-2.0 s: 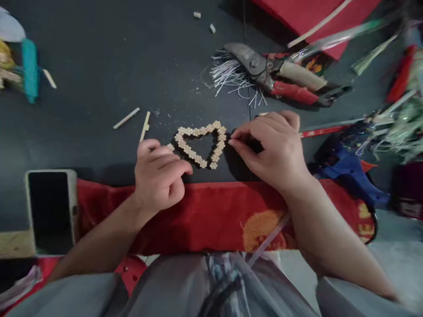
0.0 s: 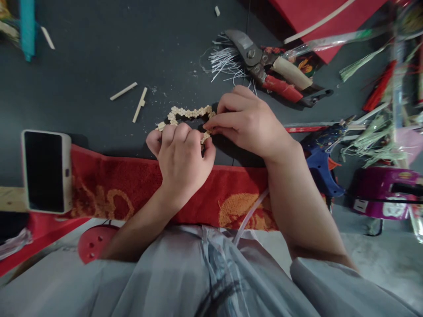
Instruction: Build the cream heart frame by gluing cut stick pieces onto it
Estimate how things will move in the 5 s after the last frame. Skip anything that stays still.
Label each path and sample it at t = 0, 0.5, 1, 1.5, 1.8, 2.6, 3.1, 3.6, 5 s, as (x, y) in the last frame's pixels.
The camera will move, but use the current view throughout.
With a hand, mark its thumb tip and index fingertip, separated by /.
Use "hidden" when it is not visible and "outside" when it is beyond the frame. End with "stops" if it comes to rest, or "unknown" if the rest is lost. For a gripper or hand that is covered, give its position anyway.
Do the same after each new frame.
left hand: (203, 140)/(202, 146) (202, 139)/(201, 141) (201, 144)/(200, 145) (201, 140)/(201, 146) (201, 142)/(200, 143) (171, 144)/(177, 140) (175, 141)/(180, 133) (177, 151)/(189, 132) (178, 141)/(163, 109)
right hand: (209, 125)/(204, 132) (212, 124)/(198, 127) (212, 123)/(203, 129) (211, 123)/(205, 130) (212, 125)/(202, 128) (212, 129)/(215, 134) (211, 122)/(214, 126) (206, 138)/(211, 140) (204, 139)/(218, 140)

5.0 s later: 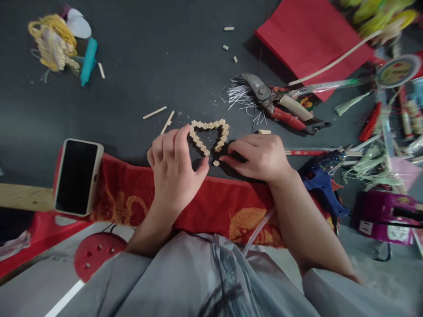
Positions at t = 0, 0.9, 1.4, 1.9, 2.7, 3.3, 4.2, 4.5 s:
left hand: (199, 155)/(190, 129) (201, 155)/(189, 116) (199, 156)/(189, 118) (199, 156)/(189, 118) (201, 159)/(189, 118) (202, 160)/(188, 118) (203, 157)/(191, 115) (203, 158)/(190, 115)
right hand: (222, 155)/(232, 156) (206, 125)/(201, 125) (206, 125)/(201, 122) (202, 120)/(200, 128) (205, 125)/(197, 122) unknown

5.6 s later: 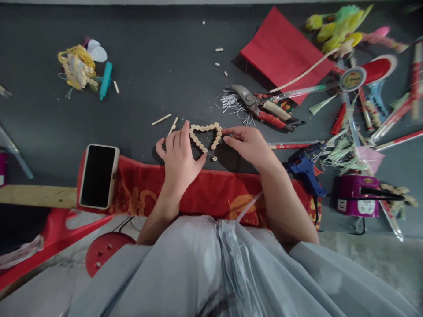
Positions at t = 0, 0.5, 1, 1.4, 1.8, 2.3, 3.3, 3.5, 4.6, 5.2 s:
small cream flower-shaped stick bundle: (215, 158) (215, 158) (215, 158) (215, 158) (215, 157) (213, 153) (213, 151) stops
left hand: (200, 153)/(190, 122) (204, 153)/(190, 123) (203, 153)/(191, 122) (203, 152)/(190, 122) (202, 153)/(191, 122) (202, 155)/(199, 129) (205, 155)/(207, 148) stops
right hand: (224, 139)/(216, 136) (227, 139)/(222, 133) (232, 157)/(236, 161) (220, 160)/(216, 153) (220, 159)/(218, 157) (217, 158)/(217, 154) (216, 156)/(217, 155) (218, 156)/(217, 154) (219, 151)/(212, 145) (222, 149)/(213, 141)

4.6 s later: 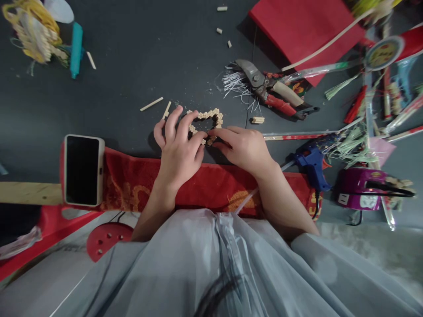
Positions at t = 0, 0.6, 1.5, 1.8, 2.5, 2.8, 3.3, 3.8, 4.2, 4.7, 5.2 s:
left hand: (198, 145)/(207, 142) (204, 145)/(207, 141) (207, 144)/(206, 145) stops
right hand: (218, 142)/(211, 135) (222, 140)/(211, 131) (221, 138)/(212, 133) (222, 139)/(212, 134) (223, 141)/(212, 129) (224, 141)/(213, 130) (225, 141)/(212, 126) (226, 141)/(213, 126) (226, 141)/(213, 126) (224, 141)/(213, 126) (232, 130)/(225, 122)

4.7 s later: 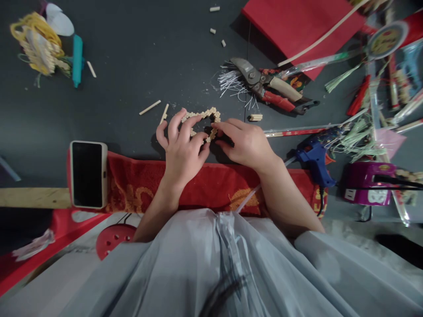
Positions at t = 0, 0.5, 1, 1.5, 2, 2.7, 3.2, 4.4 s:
right hand: (223, 141)/(211, 126) (230, 129)/(222, 121) (218, 142)/(209, 137) (219, 139)/(209, 137) (216, 138)/(209, 136) (213, 141)/(210, 137) stops

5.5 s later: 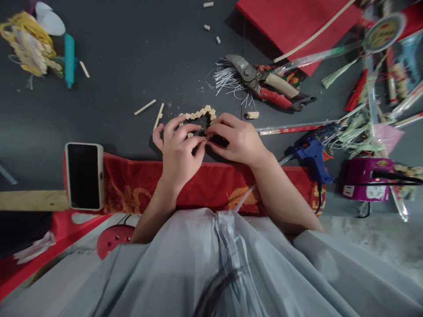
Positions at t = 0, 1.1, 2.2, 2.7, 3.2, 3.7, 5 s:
right hand: (209, 141)/(205, 135) (209, 140)/(204, 128) (208, 140)/(209, 115) (209, 141)/(209, 118) stops

